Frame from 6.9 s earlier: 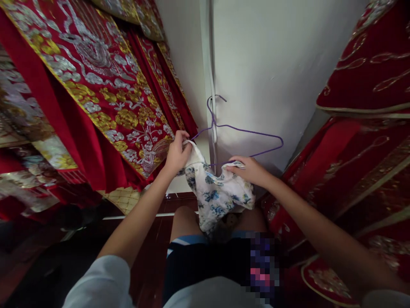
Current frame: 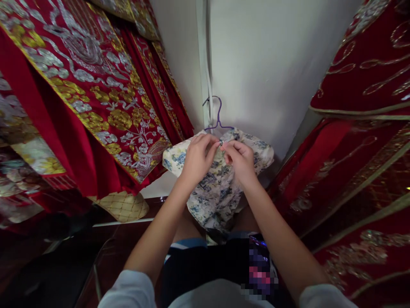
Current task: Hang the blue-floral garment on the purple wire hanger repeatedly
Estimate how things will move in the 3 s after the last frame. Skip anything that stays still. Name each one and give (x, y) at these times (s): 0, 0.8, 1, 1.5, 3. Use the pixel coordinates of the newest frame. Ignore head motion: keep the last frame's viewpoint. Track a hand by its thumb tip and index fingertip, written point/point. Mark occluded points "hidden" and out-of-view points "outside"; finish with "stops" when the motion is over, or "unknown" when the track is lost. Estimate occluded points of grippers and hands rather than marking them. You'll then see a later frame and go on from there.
blue-floral white garment: (218, 178) (220, 182) (229, 192) (227, 226) (214, 190)
purple wire hanger: (218, 131) (218, 131) (218, 131) (218, 131) (228, 140)
left hand: (222, 143)/(221, 145) (177, 179)/(179, 181) (193, 186)/(194, 187) (219, 193)/(232, 191) (190, 149)/(194, 150)
right hand: (224, 143)/(222, 151) (225, 192)/(228, 200) (237, 196)/(243, 204) (223, 220)/(215, 208) (231, 160)/(232, 164)

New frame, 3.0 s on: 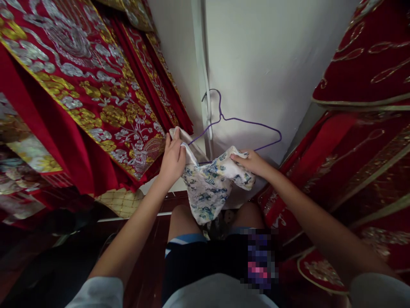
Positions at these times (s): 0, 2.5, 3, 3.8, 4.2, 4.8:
blue-floral white garment: (211, 187) hidden hidden (212, 179) (212, 177) (212, 174)
purple wire hanger: (224, 135) hidden hidden (213, 135) stops
right hand: (229, 156)/(231, 160) (251, 216)/(237, 206) (239, 212)/(228, 217) (218, 204)/(228, 212) (222, 202)/(226, 206) (225, 205)/(226, 211)

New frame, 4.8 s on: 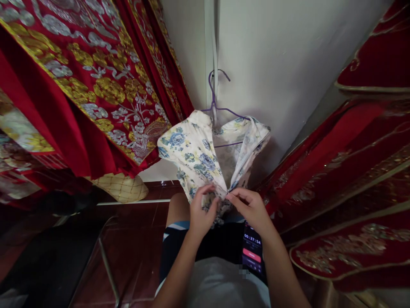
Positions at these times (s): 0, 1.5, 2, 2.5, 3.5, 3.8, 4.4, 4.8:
blue-floral white garment: (215, 164) (213, 164) (217, 163) (217, 177) (229, 209) (216, 186) (212, 170) (209, 171)
left hand: (215, 198)/(212, 190) (206, 113)/(203, 118) unknown
right hand: (227, 196)/(227, 202) (217, 143)/(220, 150) (219, 170)/(220, 176) (229, 191)/(231, 198) (243, 196)/(237, 193) (241, 156)/(238, 149) (237, 139)/(243, 147) (236, 145)/(243, 152)

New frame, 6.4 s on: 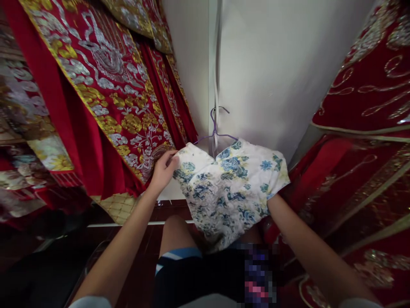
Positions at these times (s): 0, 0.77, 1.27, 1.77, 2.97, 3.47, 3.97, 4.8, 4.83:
blue-floral white garment: (224, 190) (218, 188) (163, 252) (223, 182) (218, 188) (213, 189) (218, 186) stops
purple wire hanger: (216, 144) (189, 148) (185, 202) (240, 140) (221, 143) stops
left hand: (179, 158)/(180, 154) (179, 165)/(181, 167) unknown
right hand: (272, 152)/(268, 149) (260, 153)/(237, 149) (246, 198)/(237, 205) (293, 166)/(285, 168) (226, 214)/(231, 220) (232, 207)/(233, 215) (231, 202)/(230, 207) (225, 161)/(226, 166) (226, 161)/(227, 166)

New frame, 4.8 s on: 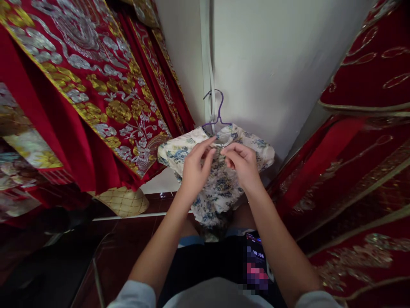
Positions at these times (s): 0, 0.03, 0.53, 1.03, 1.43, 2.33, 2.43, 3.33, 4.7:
blue-floral white garment: (217, 175) (217, 175) (213, 174) (222, 178) (229, 214) (232, 216) (227, 206) (219, 185) (224, 180)
left hand: (214, 153)/(216, 144) (217, 151)/(219, 145) (171, 127)/(174, 132) (179, 180)/(181, 186) (214, 187)/(215, 192) unknown
right hand: (224, 150)/(225, 156) (224, 150)/(225, 156) (223, 172)/(225, 178) (225, 200)/(228, 205) (219, 210)/(219, 199) (246, 202)/(237, 195) (242, 186)/(240, 186) (243, 154)/(246, 160) (262, 148)/(263, 133)

